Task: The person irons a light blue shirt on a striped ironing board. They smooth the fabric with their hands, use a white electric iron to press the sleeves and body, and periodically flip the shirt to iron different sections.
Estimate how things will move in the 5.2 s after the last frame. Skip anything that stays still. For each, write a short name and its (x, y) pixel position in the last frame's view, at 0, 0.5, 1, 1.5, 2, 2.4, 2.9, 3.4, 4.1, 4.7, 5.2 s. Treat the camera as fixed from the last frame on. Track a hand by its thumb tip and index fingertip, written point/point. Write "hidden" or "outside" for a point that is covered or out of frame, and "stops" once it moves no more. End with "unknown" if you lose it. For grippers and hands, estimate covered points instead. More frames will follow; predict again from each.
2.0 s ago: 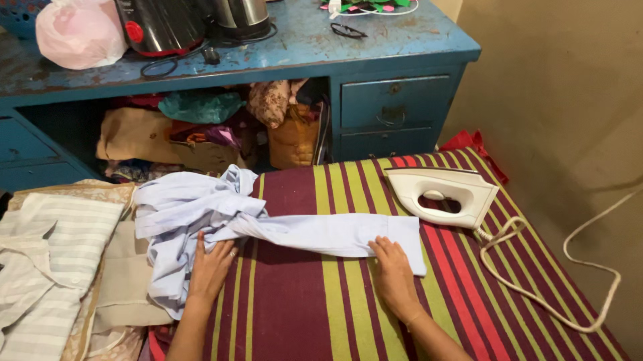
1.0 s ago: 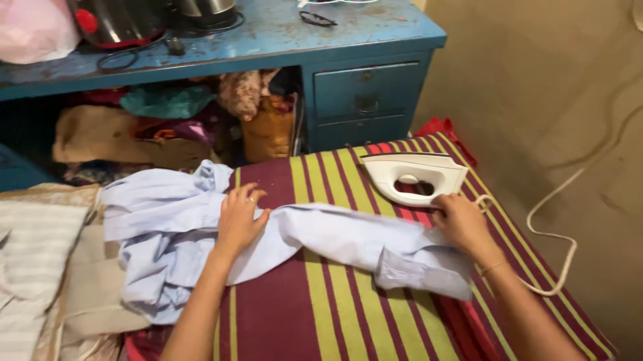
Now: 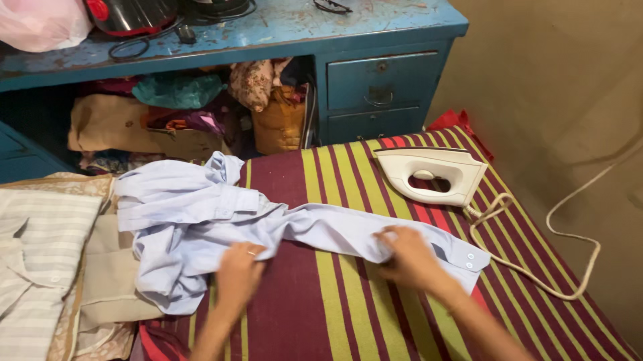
light blue shirt: (251, 231) (257, 237) (247, 221) (241, 159) (249, 205) (247, 214) (250, 204) (260, 213) (258, 225) (249, 227) (244, 225)
left hand: (262, 260)/(263, 248) (281, 273)/(270, 255) (212, 226)/(212, 227) (153, 97)/(146, 86) (236, 240)/(223, 234) (335, 256)/(334, 234) (269, 243)/(283, 228) (249, 249)/(253, 225) (252, 248)/(251, 242) (314, 218)/(286, 187) (303, 215)/(296, 194)
right hand: (381, 272)/(372, 233) (367, 246)/(366, 232) (394, 218)/(401, 214) (390, 182)/(399, 177) (429, 207)/(420, 194) (425, 211)/(443, 207) (465, 224)/(467, 207) (378, 273)/(361, 247) (355, 267)/(359, 259) (335, 243)/(334, 229) (312, 203)/(314, 202)

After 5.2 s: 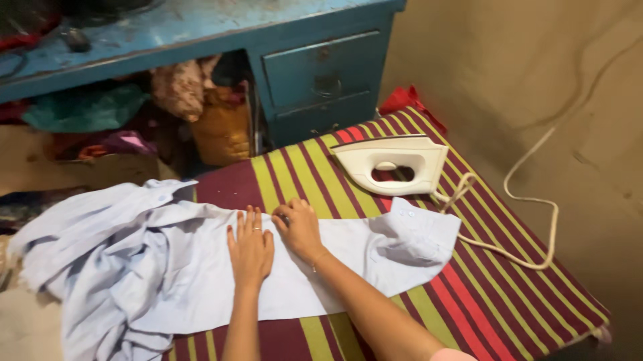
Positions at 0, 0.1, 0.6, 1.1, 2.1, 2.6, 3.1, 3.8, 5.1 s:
light blue shirt: (196, 263) (196, 262) (200, 248) (358, 249) hidden hidden hidden hidden (217, 260)
left hand: (267, 231)/(255, 209) (265, 232)/(255, 210) (270, 221)/(255, 206) (395, 124)/(383, 94) outside outside outside (486, 15)/outside (364, 247)/(357, 242)
right hand: (273, 218)/(276, 216) (276, 213)/(279, 211) (328, 186)/(339, 188) (445, 145)/(454, 135) outside outside outside (482, 27)/(484, 15) (415, 226)/(424, 214)

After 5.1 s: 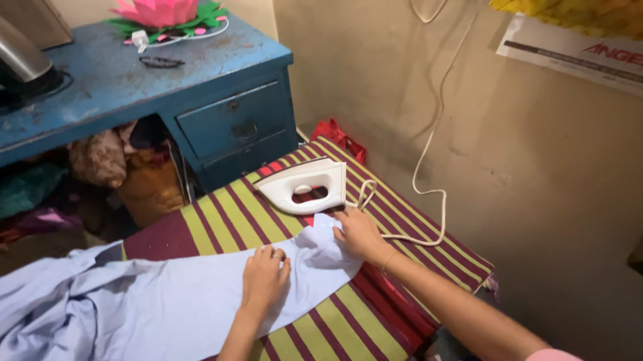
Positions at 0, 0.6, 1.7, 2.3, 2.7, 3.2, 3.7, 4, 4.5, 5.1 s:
light blue shirt: (146, 306) (139, 312) (155, 306) (158, 305) (153, 308) (148, 312) (154, 305) (143, 311) (139, 324) (146, 324)
white electric iron: (306, 188) (306, 188) (306, 188) (306, 188) (306, 188) (302, 189) (291, 253) (282, 265) (257, 268) (221, 265)
left hand: (289, 261)/(283, 258) (318, 280)/(296, 246) (326, 272)/(300, 240) (316, 269)/(284, 240) (304, 265)/(273, 247) (275, 258)/(254, 252) (196, 264)/(193, 261) (205, 277)/(195, 261) (160, 291)/(148, 275) (125, 296)/(132, 282)
right hand: (331, 232)/(337, 221) (369, 225)/(381, 223) (374, 219)/(387, 220) (331, 254)/(337, 229) (306, 231)/(307, 213) (293, 211)/(294, 210) (265, 260)/(274, 236) (255, 279)/(271, 253) (231, 279)/(255, 255) (193, 274)/(217, 251)

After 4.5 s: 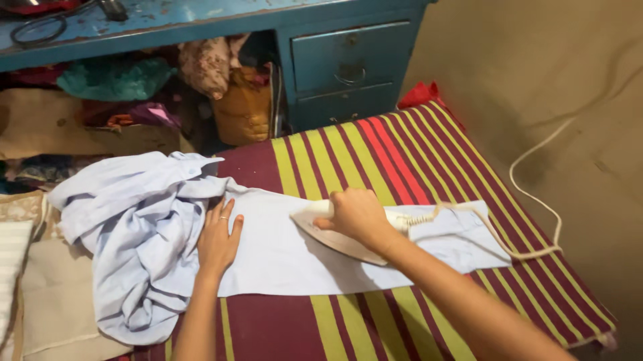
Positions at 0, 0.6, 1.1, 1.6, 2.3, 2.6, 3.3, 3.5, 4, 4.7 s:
light blue shirt: (216, 241) (220, 242) (218, 241) (216, 239) (210, 236) (212, 233) (208, 229) (203, 232) (203, 234) (208, 235)
white electric iron: (350, 229) (313, 213) (293, 208) (288, 223) (264, 251) (254, 262) (261, 267) (271, 267) (296, 264) (317, 261)
left hand: (241, 217)/(232, 199) (212, 213)/(217, 201) (208, 213)/(215, 201) (192, 226)/(208, 214) (150, 258)/(181, 228) (136, 254)/(178, 230) (129, 256)/(171, 231) (141, 254)/(170, 234) (192, 243)/(190, 231) (248, 236)/(242, 217)
right hand: (314, 229)/(340, 213) (278, 212)/(303, 197) (257, 209)/(283, 194) (259, 233)/(275, 209) (232, 267)/(247, 238) (222, 283)/(240, 249) (222, 278)/(244, 253) (229, 274)/(255, 254) (256, 265)/(282, 248) (281, 261)/(306, 244)

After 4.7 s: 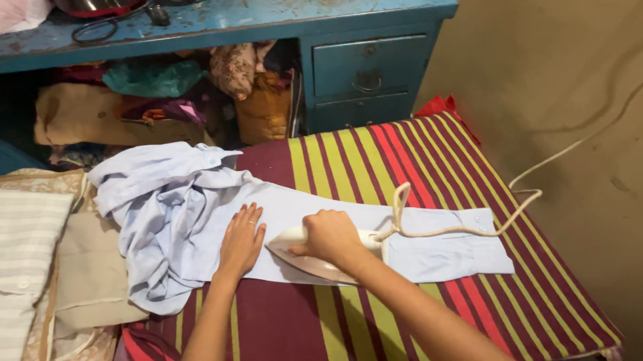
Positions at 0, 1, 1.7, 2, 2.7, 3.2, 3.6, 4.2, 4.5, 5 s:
light blue shirt: (226, 223) (230, 226) (220, 228) (223, 228) (225, 228) (230, 228) (237, 223) (248, 218) (238, 220) (246, 219)
white electric iron: (327, 251) (303, 215) (344, 249) (349, 232) (363, 260) (427, 270) (562, 218) (516, 213) (517, 213) (511, 237)
left hand: (263, 226)/(259, 208) (235, 223)/(229, 205) (246, 214)/(236, 209) (295, 219)/(287, 202) (296, 218)/(284, 199) (298, 220)/(285, 200) (316, 215)/(306, 194) (344, 203)/(335, 204) (322, 211)/(305, 211) (331, 191)/(321, 177)
right hand: (293, 250)/(317, 236) (265, 197)/(286, 195) (308, 233)/(333, 231) (314, 209)/(333, 209) (326, 245)/(350, 242) (401, 245)/(428, 241) (508, 194)/(534, 197) (462, 208)/(489, 182) (462, 213)/(489, 183) (486, 240)/(485, 213)

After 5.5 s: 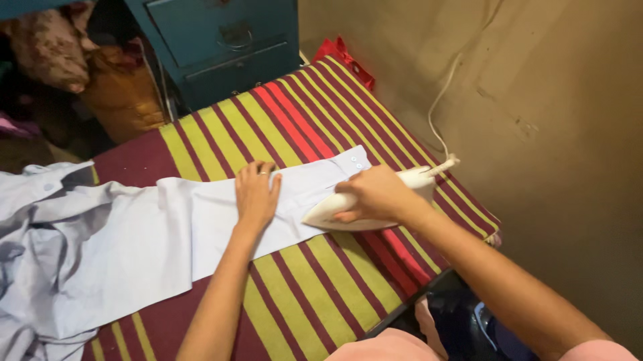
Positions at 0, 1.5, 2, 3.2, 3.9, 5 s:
light blue shirt: (126, 246) (135, 236) (139, 240) (148, 235) (193, 227) (127, 245)
white electric iron: (370, 204) (402, 183) (337, 181) (322, 150) (325, 111) (322, 110)
left hand: (280, 175)/(273, 165) (261, 177)/(253, 168) (254, 177)/(249, 169) (262, 177)/(244, 156) (258, 187)/(243, 158) (159, 261)/(174, 260)
right hand: (338, 222)/(341, 193) (373, 179)/(385, 152) (298, 172)/(323, 159) (291, 146)/(313, 128) (306, 145)/(299, 120) (291, 224)/(291, 202)

